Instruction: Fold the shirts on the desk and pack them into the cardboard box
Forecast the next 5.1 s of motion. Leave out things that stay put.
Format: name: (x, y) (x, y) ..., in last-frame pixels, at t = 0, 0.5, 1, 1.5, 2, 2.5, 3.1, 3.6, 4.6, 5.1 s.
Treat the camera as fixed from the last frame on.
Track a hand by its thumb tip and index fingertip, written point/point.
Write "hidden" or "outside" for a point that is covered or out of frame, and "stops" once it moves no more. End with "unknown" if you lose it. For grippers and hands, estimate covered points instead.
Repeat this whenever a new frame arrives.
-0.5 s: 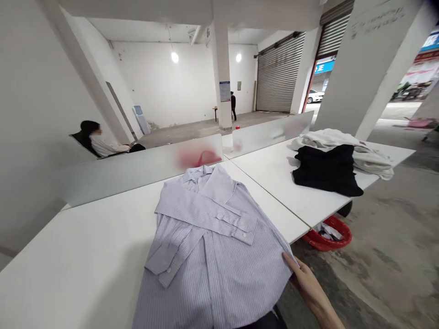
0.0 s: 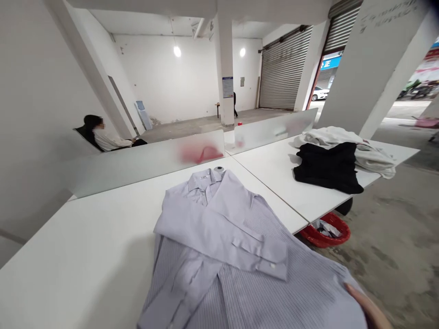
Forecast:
lavender striped button-up shirt: (210, 235) (210, 236) (210, 221) (212, 237) (218, 232) (219, 233) (186, 238) (181, 252) (188, 290) outside

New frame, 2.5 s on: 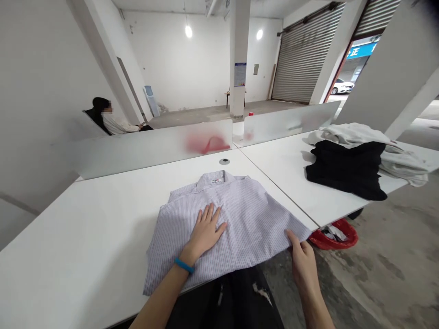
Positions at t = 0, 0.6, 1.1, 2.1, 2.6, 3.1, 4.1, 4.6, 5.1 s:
lavender striped button-up shirt: (221, 227) (187, 227) (182, 241) (186, 279) outside hidden hidden hidden hidden
black jacket with gold buttons: (347, 168) (347, 168) (347, 168) (347, 168) (347, 168) (347, 168) (347, 168) (325, 169) (300, 170)
left hand: (228, 223)/(221, 207) (125, 250)/(143, 241) (168, 200)/(159, 200) (123, 254)/(127, 235) unknown
right hand: (286, 229)/(283, 233) (134, 300)/(141, 282) (216, 258)/(217, 244) (213, 321)/(213, 293) outside outside (315, 212)/(316, 212) unknown

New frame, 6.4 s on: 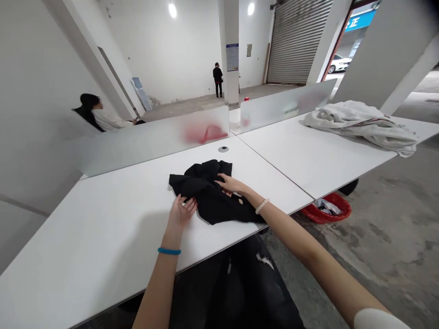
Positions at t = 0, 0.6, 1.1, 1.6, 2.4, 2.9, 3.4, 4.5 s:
black jacket with gold buttons: (211, 190) (216, 156) (223, 193) (223, 205) (211, 206) (207, 196) (209, 198) (204, 203)
left hand: (184, 193)/(188, 195) (141, 185)/(133, 181) (211, 207)/(205, 197) (108, 230)/(88, 232) (190, 220)/(183, 209) (196, 195)/(198, 187) (195, 197)/(198, 189) (150, 239)/(143, 232)
right hand: (219, 167)/(216, 166) (273, 153)/(268, 156) (240, 199)/(237, 186) (232, 221)/(233, 204) (228, 201)/(229, 190) (201, 168)/(200, 162) (250, 129)/(246, 134) (279, 196)/(273, 186)

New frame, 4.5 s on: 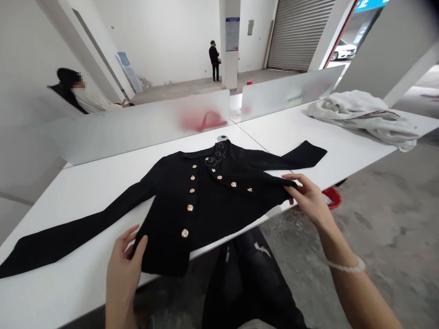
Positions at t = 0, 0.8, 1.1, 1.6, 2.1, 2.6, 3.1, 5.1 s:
black jacket with gold buttons: (209, 201) (210, 201) (211, 201) (212, 205) (214, 203) (214, 199) (213, 200) (217, 196)
left hand: (147, 237)/(139, 228) (165, 266)/(181, 242) (167, 242)/(167, 222) (203, 223)/(204, 213) (212, 160)/(206, 162) (212, 155)/(210, 157) (199, 153)/(201, 153) (201, 155)/(201, 155)
right hand: (284, 191)/(277, 181) (274, 220)/(263, 214) (275, 204)/(265, 195) (280, 221)/(273, 215) (275, 222)/(272, 208) (284, 219)/(280, 217) (281, 227)/(279, 218) (242, 229)/(233, 224)

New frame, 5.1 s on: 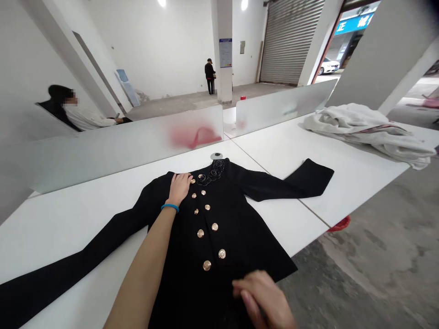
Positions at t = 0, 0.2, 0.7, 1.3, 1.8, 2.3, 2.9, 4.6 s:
black jacket with gold buttons: (208, 238) (208, 238) (195, 248) (196, 249) (192, 233) (192, 233) (192, 233) hidden
left hand: (191, 177)/(192, 177) (187, 178)/(188, 180) (171, 188)/(173, 190) (170, 189)/(172, 189) (172, 187)/(174, 184) (172, 178)/(173, 174) (166, 177)/(170, 173) unknown
right hand: (241, 297)/(229, 287) (243, 268)/(237, 243) (310, 202)/(298, 188) (323, 163)/(327, 165) (231, 179)/(224, 175) (208, 180)/(214, 170) stops

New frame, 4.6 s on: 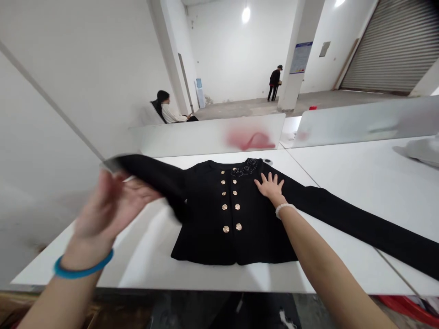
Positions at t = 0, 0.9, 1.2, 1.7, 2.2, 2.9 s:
right hand: (255, 180)/(263, 174) (258, 181)/(264, 175) (280, 185)/(277, 179) unknown

